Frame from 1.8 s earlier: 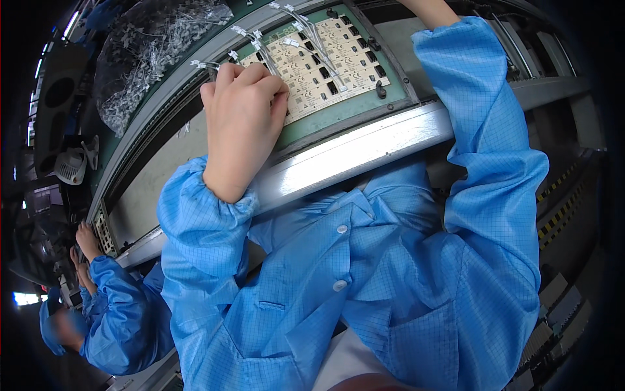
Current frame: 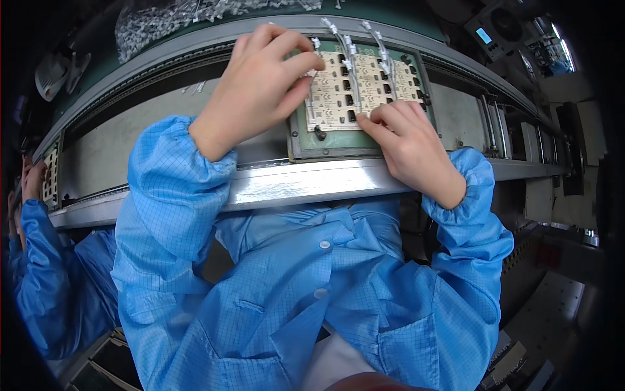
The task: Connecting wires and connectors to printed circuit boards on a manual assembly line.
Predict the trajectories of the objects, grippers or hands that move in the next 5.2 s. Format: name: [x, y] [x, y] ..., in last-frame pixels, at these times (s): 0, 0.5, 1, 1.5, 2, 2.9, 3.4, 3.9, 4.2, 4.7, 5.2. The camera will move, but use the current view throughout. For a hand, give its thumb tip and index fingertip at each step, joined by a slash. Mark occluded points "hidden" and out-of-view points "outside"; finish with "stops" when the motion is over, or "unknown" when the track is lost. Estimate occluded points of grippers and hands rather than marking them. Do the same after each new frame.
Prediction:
grey wire with white connectors: hidden hidden [383, 38] [420, 51] [425, 64] [414, 78] [412, 78] [406, 76] stops
grey wire with white connectors: hidden hidden hidden hidden hidden hidden [328, 1] [349, 43] [346, 30] [347, 22] [356, 60]
left hand: [303, 79]/[319, 68] [372, 36]/[356, 26] [359, 33]/[350, 19] [388, 44]/[397, 37] [388, 45]/[403, 48] [352, 4]/outside [321, 24]/[314, 4] [347, 40]/[351, 37] [342, 32]/[343, 28] [335, 20]/[335, 12] [379, 50]/[390, 40]
right hand: [380, 134]/[365, 121] [412, 29]/[404, 22] [370, 51]/[372, 49] [394, 84]/[398, 84] [398, 107]/[399, 104] [401, 69]/[399, 73] [401, 61]/[399, 67] [400, 59]/[397, 65] [397, 38]/[389, 32] [370, 41]/[348, 29] [398, 51]/[369, 49]

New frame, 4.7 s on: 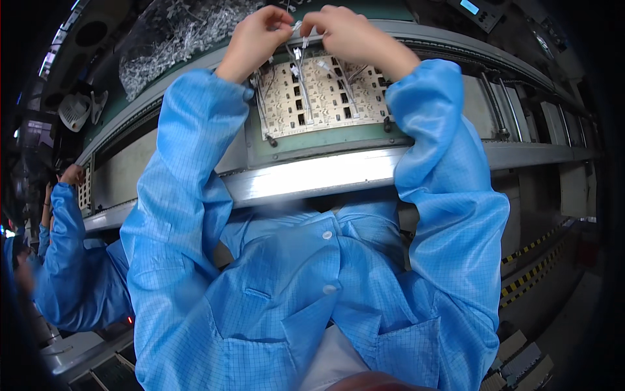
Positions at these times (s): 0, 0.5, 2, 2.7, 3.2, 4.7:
grey wire with white connectors: [295, 29] [301, 64] [311, 59] stops
grey wire with white connectors: hidden hidden [254, 60] [269, 41] [270, 44] [284, 57]
left hand: [288, 30]/[288, 22] [328, 47]/[337, 34] [248, 50]/[246, 40] [264, 46]/[265, 22] [270, 43]/[279, 33] [277, 59]/[286, 54]
right hand: [324, 40]/[302, 35] [349, 42]/[317, 49] [335, 27]/[317, 20] [305, 49]/[279, 45] [307, 48]/[288, 49] [342, 32]/[326, 37]

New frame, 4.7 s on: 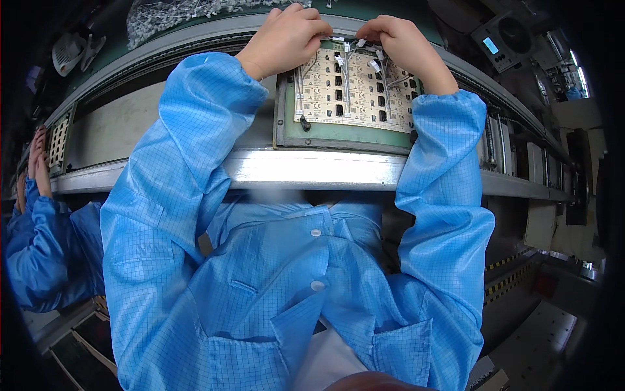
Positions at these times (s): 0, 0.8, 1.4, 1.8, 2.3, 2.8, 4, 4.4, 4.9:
green carrier tray with circuit board panel: [353, 92] [353, 92] [353, 92] [353, 92] [353, 92] [353, 92] [338, 92] [360, 85] [451, 108]
left hand: [316, 38]/[324, 36] [293, 69]/[301, 65] [293, 95]/[300, 90] [300, 103]/[305, 94] [318, 113]/[311, 101] [317, 111]/[324, 98] [296, 83]/[308, 69] [276, 73]/[294, 60] [281, 103]/[302, 94]
right hand: [381, 33]/[362, 32] [389, 52]/[366, 40] [393, 62]/[362, 58] [390, 83]/[363, 77] [418, 85]/[390, 79] [428, 88]/[404, 81] [353, 131]/[332, 111] [262, 125]/[276, 120] [382, 133]/[383, 131]

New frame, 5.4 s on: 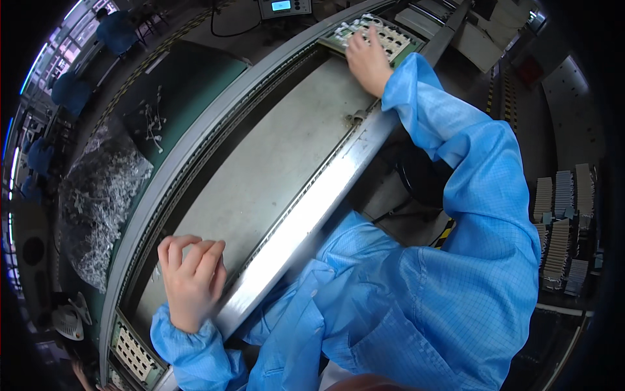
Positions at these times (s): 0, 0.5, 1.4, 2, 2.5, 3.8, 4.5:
green carrier tray with circuit board panel: [373, 41] [408, 11] outside outside [416, 3] [416, 3] hidden
green carrier tray with circuit board panel: [135, 354] [135, 354] [135, 354] [143, 337] [183, 274] [204, 242] [204, 242]
grey wire with white connectors: hidden hidden hidden hidden [170, 112] [193, 98] [185, 100]
bunch of white connector wires: hidden hidden hidden hidden hidden [111, 187] [99, 201]
left hand: [218, 262]/[219, 246] [257, 297]/[241, 281] [261, 286]/[230, 275] [126, 365]/[127, 371] [154, 311]/[142, 304] [115, 186]/[108, 200] [91, 205]/[94, 208]
right hand: [356, 60]/[355, 46] [423, 20]/[429, 18] outside [264, 73]/[248, 65] [182, 138]/[180, 136] [208, 104]/[209, 98] [204, 105]/[202, 99]

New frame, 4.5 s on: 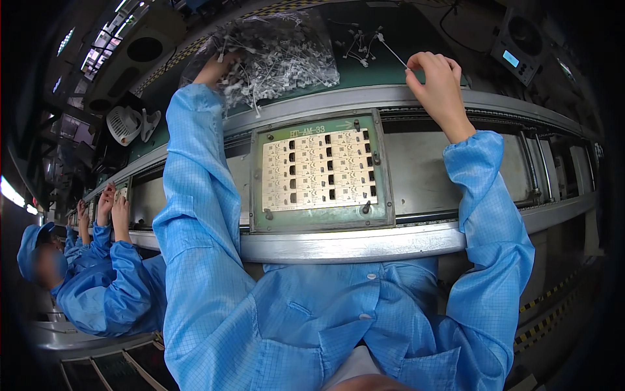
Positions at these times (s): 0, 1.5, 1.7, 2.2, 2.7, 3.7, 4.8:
grey wire with white connectors: [393, 52] [386, 47] [383, 47] [390, 47] [423, 37] [396, 44] [397, 53]
bunch of white connector wires: [239, 61] [225, 61] [209, 56] [204, 31] [371, 44] [351, 51] [351, 51]
left hand: [227, 58]/[227, 62] [204, 48]/[216, 51] [189, 41]/[187, 49] [189, 20]/[194, 23] outside [246, 58]/[245, 44] [232, 99]/[231, 106]
right hand: [405, 70]/[407, 64] [407, 67]/[409, 63] [404, 66]/[406, 62] [409, 66]/[410, 60] [436, 60]/[439, 56] [417, 60]/[421, 53] [416, 60]/[419, 53]

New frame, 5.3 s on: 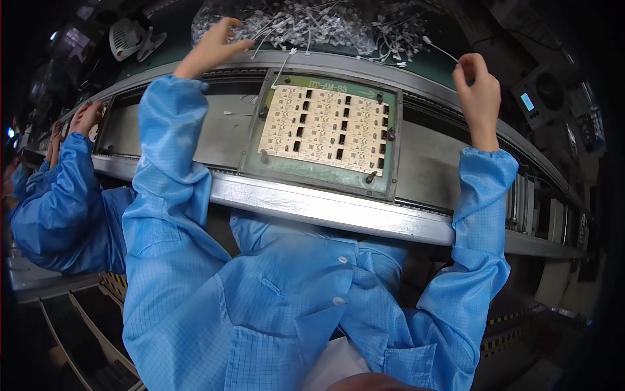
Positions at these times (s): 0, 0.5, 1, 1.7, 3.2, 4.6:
grey wire with white connectors: [442, 51] [443, 58] [445, 59] [452, 48] [318, 72] [320, 75]
grey wire with white connectors: [237, 113] [251, 118] [248, 15] outside hidden hidden
grey wire with white connectors: [283, 67] [283, 67] [283, 67] [283, 67] [287, 48] [289, 49]
left hand: [251, 44]/[239, 28] [237, 119]/[239, 111] [245, 32]/[244, 30] outside/[252, 6] [285, 45]/[284, 47] [282, 75]/[281, 72]
right hand: [457, 66]/[462, 62] [459, 70]/[462, 67] [459, 73]/[463, 70] [462, 67]/[466, 64] [334, 91]/[333, 85] [332, 111]/[326, 103]

